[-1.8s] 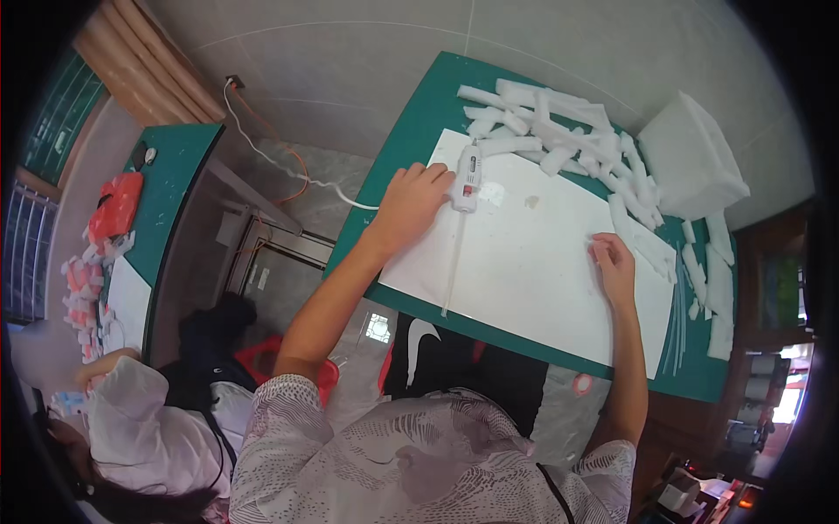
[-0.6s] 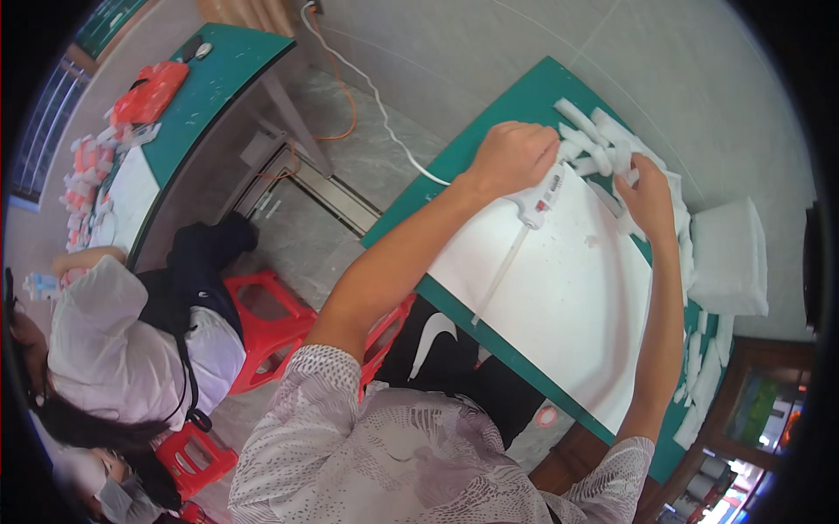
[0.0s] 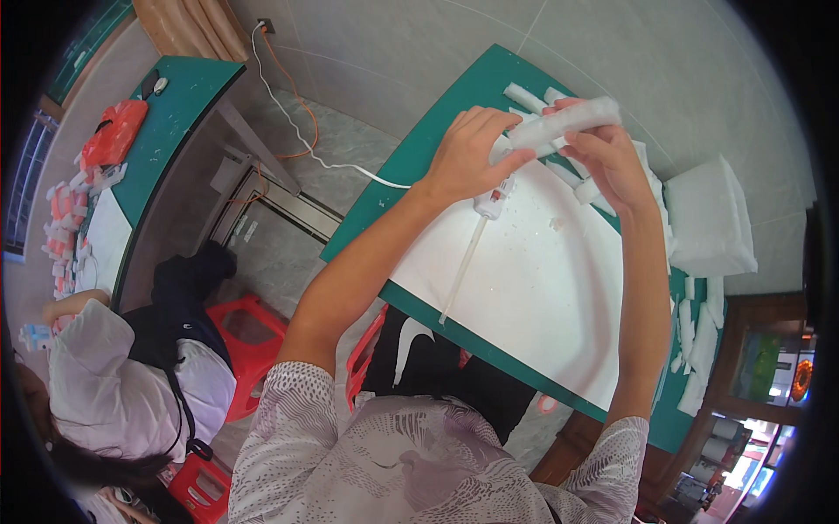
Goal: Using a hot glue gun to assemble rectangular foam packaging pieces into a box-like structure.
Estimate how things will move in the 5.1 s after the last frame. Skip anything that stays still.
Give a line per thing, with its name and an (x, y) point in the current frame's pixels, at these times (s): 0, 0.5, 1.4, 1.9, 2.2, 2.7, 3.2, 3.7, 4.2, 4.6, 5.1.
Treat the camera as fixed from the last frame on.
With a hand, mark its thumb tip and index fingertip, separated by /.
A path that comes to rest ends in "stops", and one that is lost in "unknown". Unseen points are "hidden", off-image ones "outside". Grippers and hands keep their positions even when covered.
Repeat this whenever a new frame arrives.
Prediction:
long white foam strip: (564, 124) (457, 47) (506, 80) (500, 79) (510, 92) (515, 110) (512, 118) (523, 123) (530, 135) (525, 134) (516, 130)
long thin white foam slat: hidden hidden hidden hidden hidden (602, 177) (602, 177) (602, 177) (642, 165) (644, 178) (665, 207)
left hand: (529, 157)/(520, 128) (450, 84)/(440, 83) (478, 109)/(468, 95) (471, 109)/(465, 93) (479, 116)/(474, 98) (484, 131)/(482, 114) (483, 132)/(478, 114) (492, 142)/(490, 125) (497, 148)/(495, 125) (494, 147)/(493, 126) (485, 142)/(485, 121)
right hand: (568, 130)/(557, 103) (579, 129)/(577, 118) (528, 104)/(519, 86) (516, 107)/(508, 89) (621, 131)/(620, 118) (648, 257)/(652, 252) (650, 265)/(661, 250) (577, 209)/(572, 184) (616, 204)/(619, 172) (638, 210)/(635, 189) (612, 210)/(615, 193)

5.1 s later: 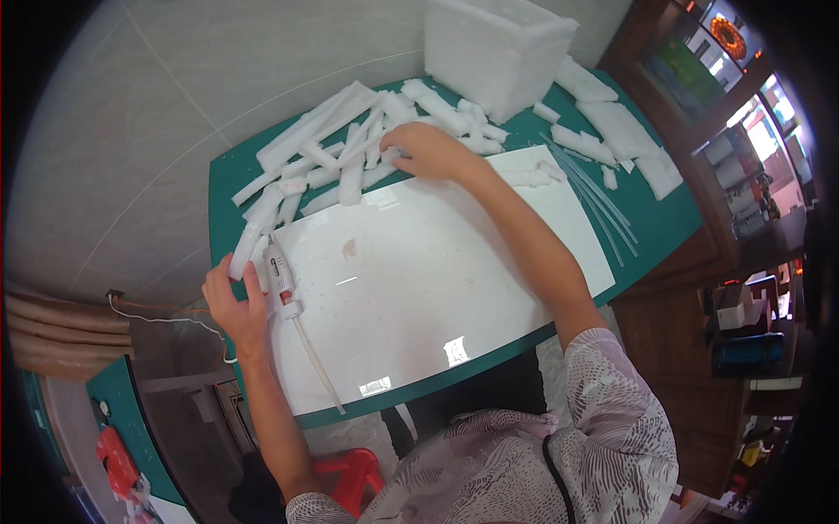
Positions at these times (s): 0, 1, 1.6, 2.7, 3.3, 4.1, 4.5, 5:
long white foam strip: (254, 229) (298, 240) (297, 236) (359, 279) (364, 277) (370, 276) stops
wide white foam strip: (437, 106) (482, 45) (564, 31) (358, 189) (317, 206) (458, 121) (471, 67) (657, 52)
small white foam block: hidden hidden hidden hidden (394, 276) (416, 244) (412, 269) (425, 315)
left hand: (248, 266)/(231, 256) (272, 270)/(257, 246) (273, 267)/(259, 246) (340, 298)/(329, 271) (367, 283)/(355, 239) (440, 297)/(439, 225) (436, 276)/(438, 256) (422, 332)/(441, 296)
right hand: (399, 161)/(386, 146) (496, 58)/(488, 42) (586, 38)/(559, 26) (441, 142)/(370, 144) (375, 162)/(334, 168) (453, 85)/(364, 92) (496, 51)/(404, 45) (699, 69)/(647, 18)

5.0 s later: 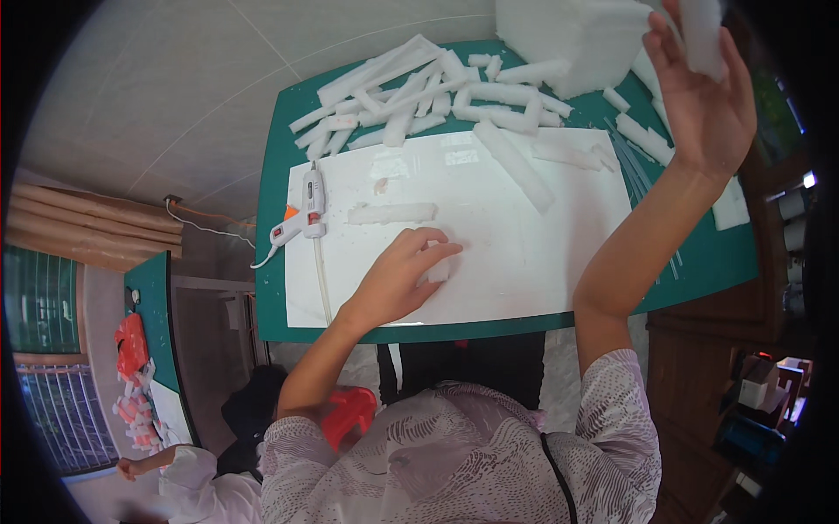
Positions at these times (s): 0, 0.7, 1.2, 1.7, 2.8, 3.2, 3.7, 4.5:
wide white foam strip: (701, 29) (393, 184) (393, 208) (388, 210) (409, 169) (408, 176) (410, 166) (413, 165)
small white foam block: (438, 267) (422, 298) (422, 298) (422, 298) (343, 235) (343, 214) (434, 283) (434, 283)
left hand: (431, 283)/(456, 252) (343, 233)/(339, 201) (360, 230)/(360, 206) (349, 228)/(350, 200) (346, 249)/(336, 221) (345, 228)/(341, 202) (340, 244)/(342, 223) (346, 217)/(349, 205)

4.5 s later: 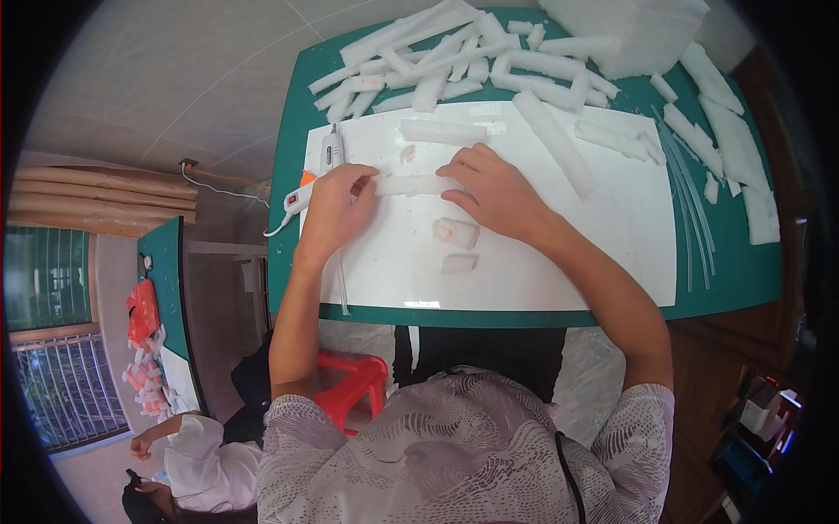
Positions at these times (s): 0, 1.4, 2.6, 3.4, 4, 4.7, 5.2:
white hot glue gun: (332, 159) (352, 227) (362, 235) (363, 235) (361, 234) (316, 216) (362, 237)
left hand: (368, 184)/(371, 172) (337, 255)/(332, 226) (354, 258)/(342, 228) (351, 258)/(344, 225) (346, 259)/(344, 226) (328, 245)/(324, 225) (357, 258)/(347, 227)

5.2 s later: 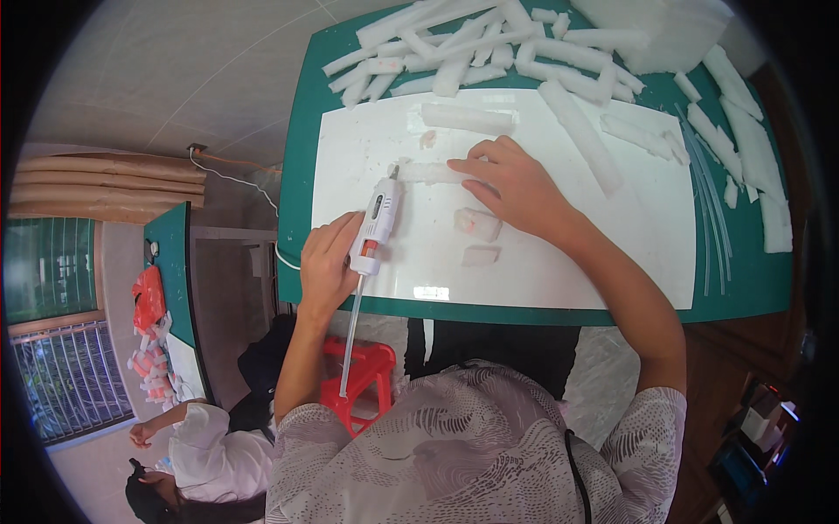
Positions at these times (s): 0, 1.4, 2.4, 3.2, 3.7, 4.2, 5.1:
white hot glue gun: (376, 224) (371, 221) (379, 224) (374, 224) (373, 227) (359, 231) (383, 238)
left hand: (371, 246)/(361, 214) (368, 243)/(357, 211) (373, 246)/(362, 211) (370, 245)/(359, 212) (365, 247)/(356, 215) (359, 250)/(344, 219) (373, 257)/(362, 223)

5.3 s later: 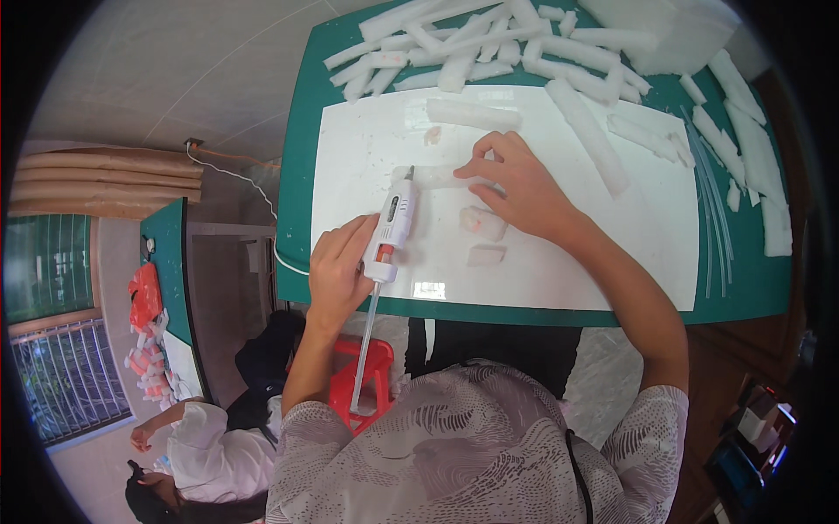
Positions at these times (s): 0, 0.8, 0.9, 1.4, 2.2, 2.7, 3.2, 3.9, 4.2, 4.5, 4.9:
white hot glue gun: (391, 228) (384, 227) (384, 227) (383, 228) (380, 225) (378, 225) (372, 226) (340, 221) (338, 229) (352, 230) (354, 218)
left hand: (384, 250)/(375, 215) (377, 250)/(368, 214) (376, 250)/(368, 215) (373, 251)/(367, 215) (366, 250)/(364, 217) (364, 249)/(362, 215) (363, 245)/(359, 217) (336, 243)/(333, 218) (335, 251)/(330, 226) (351, 254)/(347, 235) (356, 240)/(353, 241)

